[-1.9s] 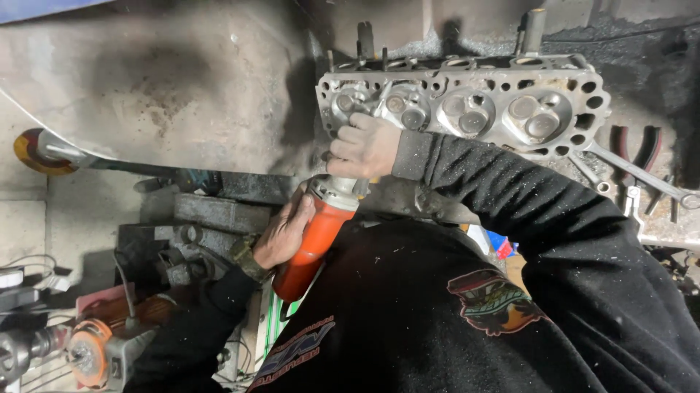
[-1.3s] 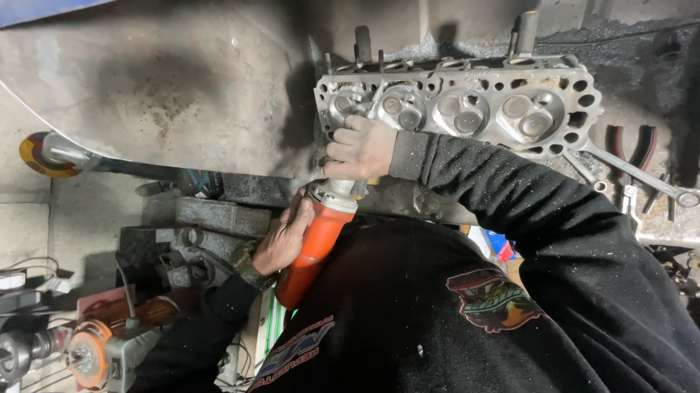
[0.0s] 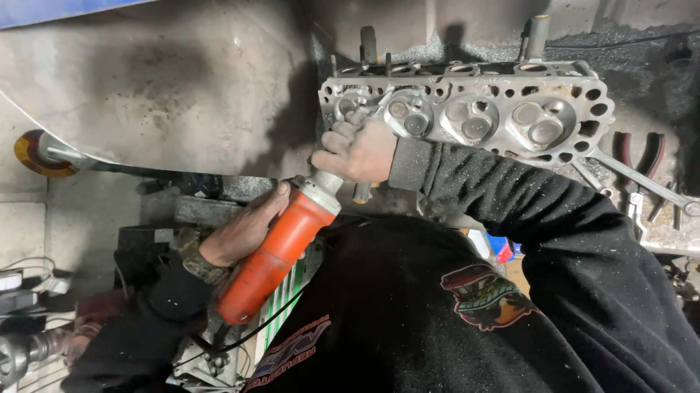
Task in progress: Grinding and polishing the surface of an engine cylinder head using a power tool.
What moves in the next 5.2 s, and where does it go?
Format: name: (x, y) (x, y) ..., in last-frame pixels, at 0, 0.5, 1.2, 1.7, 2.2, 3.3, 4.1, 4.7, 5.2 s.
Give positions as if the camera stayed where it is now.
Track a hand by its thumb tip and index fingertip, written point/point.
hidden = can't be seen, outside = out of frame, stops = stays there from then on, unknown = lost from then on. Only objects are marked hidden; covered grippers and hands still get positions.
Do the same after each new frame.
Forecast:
orange electric die grinder: (304, 217) (316, 219) (316, 217) (313, 220) (320, 223) (332, 218) (307, 218) (304, 225) (301, 222)
left hand: (281, 192)/(299, 205) (294, 199)/(309, 203) (296, 194)/(300, 215) (298, 220)/(300, 189) (296, 210)/(318, 213) (314, 218)/(319, 181) (289, 177)/(327, 209) (292, 184)/(309, 215) (297, 173)/(321, 203)
right hand: (336, 163)/(334, 157) (343, 163)/(342, 158) (343, 163)/(344, 159) (342, 166)/(340, 159) (349, 177)/(340, 162) (358, 162)/(359, 152) (349, 175)/(332, 148) (346, 179)/(337, 152) (342, 176)/(339, 150)

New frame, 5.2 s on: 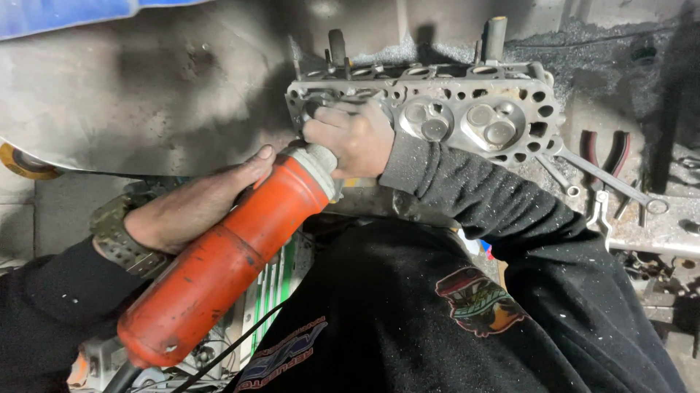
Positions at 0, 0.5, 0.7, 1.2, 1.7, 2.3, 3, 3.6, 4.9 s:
orange electric die grinder: (269, 212) (269, 214) (272, 215) (274, 215) (269, 217) (275, 218) (289, 225) (312, 247) (367, 212)
left hand: (264, 152)/(293, 192) (257, 154)/(293, 173) (260, 159)/(286, 204) (256, 164)/(293, 200) (256, 162)/(291, 195) (258, 168)/(288, 180) (274, 174)/(300, 220) (286, 209)/(314, 216) (348, 183)/(382, 206)
right hand: (319, 167)/(316, 135) (310, 163)/(312, 135) (318, 164)/(311, 136) (323, 170)/(303, 138) (322, 167)/(307, 137) (332, 174)/(311, 141) (315, 177)/(322, 146) (339, 191)/(323, 167) (407, 152)/(408, 143)

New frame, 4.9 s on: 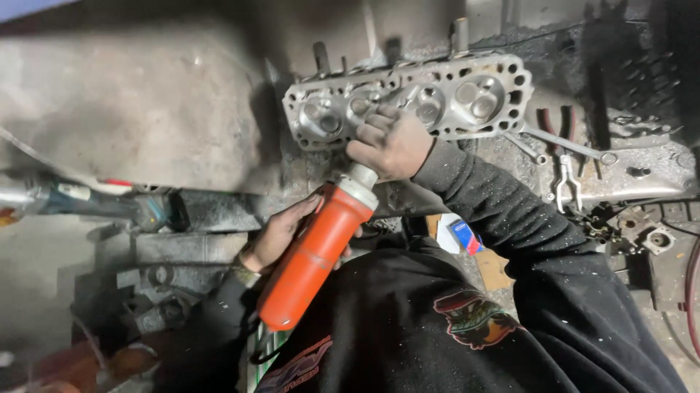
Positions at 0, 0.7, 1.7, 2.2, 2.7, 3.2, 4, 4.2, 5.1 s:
orange electric die grinder: (337, 219) (295, 193) (289, 178) (296, 178) (299, 182) (301, 181) (301, 180) (302, 183) (318, 207)
left hand: (313, 195)/(350, 211) (279, 151)/(309, 186) (277, 134)/(300, 185) (284, 135)/(307, 185) (288, 137)/(308, 187) (292, 130)/(313, 186) (298, 122)/(320, 182) (296, 131)/(318, 189) (300, 162)/(332, 212)
right hand: (365, 157)/(363, 149) (345, 150)/(342, 123) (341, 148)/(340, 117) (346, 135)/(348, 115) (349, 130)/(354, 116) (348, 132)/(352, 113) (339, 139)/(356, 112) (336, 148)/(355, 117) (346, 166)/(349, 134)

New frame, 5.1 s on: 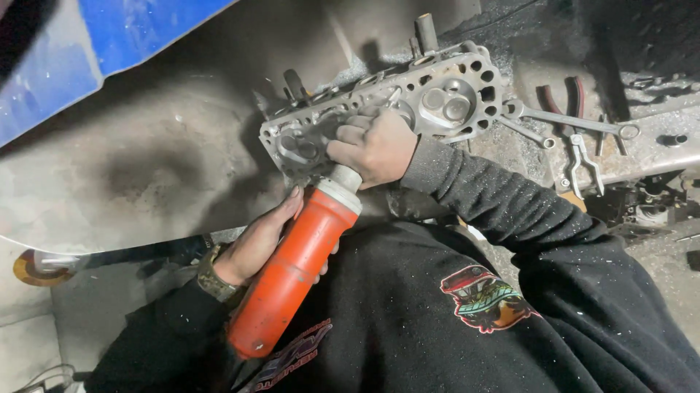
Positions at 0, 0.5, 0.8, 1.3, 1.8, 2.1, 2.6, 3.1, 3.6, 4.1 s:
orange electric die grinder: (319, 226) (340, 235) (338, 243) (341, 241) (336, 241) (331, 236) (333, 237) (334, 238) stops
left hand: (293, 187)/(334, 228) (307, 200)/(352, 236) (307, 208)/(352, 248) (314, 208)/(357, 248) (309, 203)/(350, 236) (305, 202)/(347, 242) (310, 202)/(348, 248) (308, 201)/(348, 243) (310, 210)/(349, 252) (310, 206)/(350, 245)
right hand: (341, 180)/(336, 150) (361, 189)/(351, 163) (357, 190)/(349, 165) (355, 194)/(353, 165) (356, 187)/(357, 165) (354, 181)/(357, 163) (356, 180)/(360, 163) (356, 176)/(361, 163) (357, 179)/(360, 165) (356, 185)/(357, 164)

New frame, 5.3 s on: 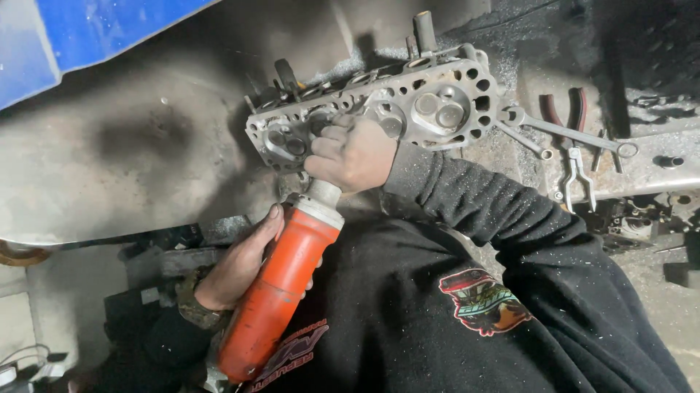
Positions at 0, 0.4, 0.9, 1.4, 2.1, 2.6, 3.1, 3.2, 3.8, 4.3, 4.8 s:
right hand: (328, 175)/(325, 163) (331, 186)/(333, 167) (329, 184)/(330, 167) (331, 191)/(328, 166) (330, 185)/(329, 167) (332, 186)/(327, 166) (334, 182)/(324, 161) (335, 185)/(329, 163) (341, 186)/(332, 164) (334, 186)/(328, 165) (336, 176)/(333, 163)

